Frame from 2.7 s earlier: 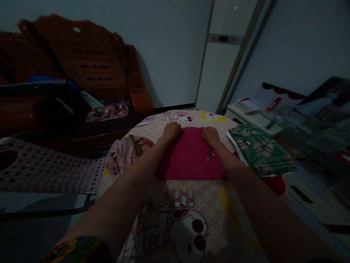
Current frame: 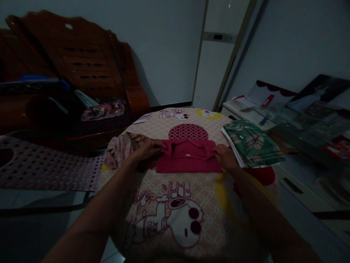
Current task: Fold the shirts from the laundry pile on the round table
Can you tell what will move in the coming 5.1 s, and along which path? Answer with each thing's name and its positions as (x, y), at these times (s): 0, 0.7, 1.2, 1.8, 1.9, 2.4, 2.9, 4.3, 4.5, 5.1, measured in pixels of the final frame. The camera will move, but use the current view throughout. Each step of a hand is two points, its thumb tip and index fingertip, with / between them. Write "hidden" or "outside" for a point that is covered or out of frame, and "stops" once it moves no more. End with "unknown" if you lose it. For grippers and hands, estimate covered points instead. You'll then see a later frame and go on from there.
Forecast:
left hand: (164, 150)/(166, 150) (163, 159)/(164, 159) (169, 165)/(174, 161) (173, 158)/(173, 159) (172, 158)/(172, 159) (179, 145)/(185, 143) (194, 160)/(197, 149) (194, 161)/(198, 150) (194, 160)/(198, 150) (193, 153)/(197, 145)
right hand: (217, 154)/(211, 152) (217, 160)/(212, 159) (207, 165)/(202, 161) (210, 160)/(206, 161) (211, 161)/(207, 162) (205, 161)/(206, 165) (208, 155)/(205, 154) unknown

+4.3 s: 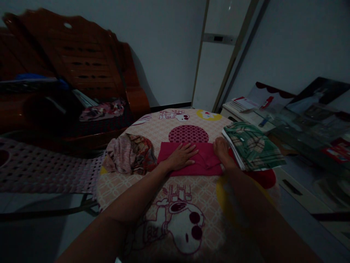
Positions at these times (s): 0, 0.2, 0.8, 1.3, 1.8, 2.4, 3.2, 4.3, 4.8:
magenta T-shirt: (192, 161) (192, 162) (191, 162) (188, 160) (189, 159) (189, 159) (248, 136) (254, 146) (254, 146)
left hand: (194, 163)/(198, 152) (195, 162)/(198, 152) (194, 155)/(197, 147) (170, 140)/(174, 136) (166, 147)/(165, 146) (167, 147)/(165, 149) (234, 101)/(234, 97) (154, 143)/(154, 140) (154, 146)/(155, 143)

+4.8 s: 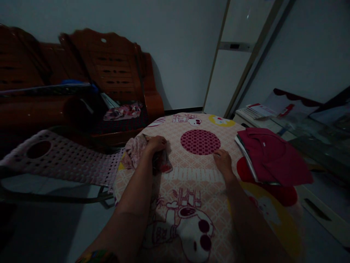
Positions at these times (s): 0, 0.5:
pale pink and red floral shirt: (142, 152) (176, 153)
left hand: (167, 147)/(168, 145) (200, 149)/(203, 139)

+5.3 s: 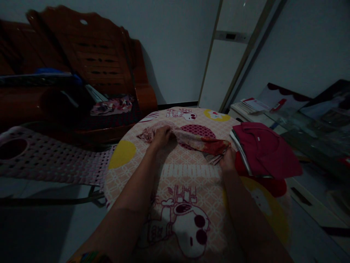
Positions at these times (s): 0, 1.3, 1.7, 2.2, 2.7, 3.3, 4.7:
pale pink and red floral shirt: (187, 141) (181, 156) (180, 159) (180, 156) (182, 155) (183, 157) (183, 162)
left hand: (171, 132)/(172, 134) (165, 133)/(168, 136) (190, 154)/(192, 157) (151, 139)/(145, 141) (151, 131)/(149, 131) (163, 138)/(159, 140) (200, 153)/(206, 147)
right hand: (227, 141)/(223, 146) (209, 147)/(208, 142) (214, 150)/(211, 149) (213, 149)/(211, 149) (224, 146)/(222, 147) (224, 147)/(222, 148) (204, 148)/(203, 148)

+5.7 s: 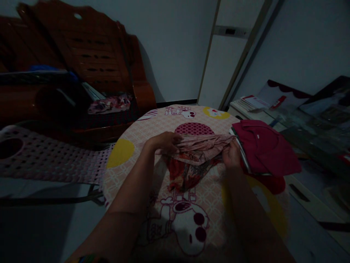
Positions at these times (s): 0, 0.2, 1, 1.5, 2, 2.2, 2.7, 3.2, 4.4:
pale pink and red floral shirt: (191, 156) (192, 156) (188, 155) (194, 152) (195, 151) (195, 152) (189, 154) (189, 141) (196, 135)
left hand: (176, 151)/(182, 142) (175, 146)/(176, 145) (178, 127)/(176, 128) (177, 137)/(178, 135) (182, 133)/(179, 129) (175, 144)/(177, 139) (162, 139)/(159, 138) (165, 114)/(164, 113) (188, 136)/(193, 130)
right hand: (229, 138)/(227, 137) (226, 138)/(224, 136) (208, 151)/(205, 151) (228, 139)/(227, 141) (232, 136)/(232, 135) (232, 137)/(233, 137) (218, 140)/(219, 140) (219, 108)/(219, 112) (178, 154)/(180, 155)

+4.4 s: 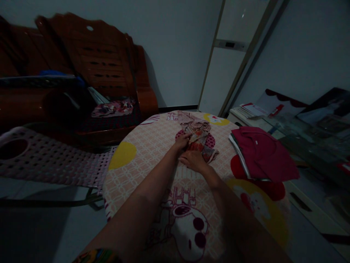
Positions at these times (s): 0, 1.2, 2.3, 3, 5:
pale pink and red floral shirt: (197, 140) (204, 139) (197, 138) (191, 141) (184, 154)
left hand: (189, 141)/(193, 136) (185, 133)/(183, 134) (171, 150)/(172, 135) (162, 147)/(163, 143) unknown
right hand: (179, 159)/(180, 160) (238, 147)/(235, 144) (202, 160)/(196, 155) (200, 156)/(198, 159) (177, 197)/(166, 192)

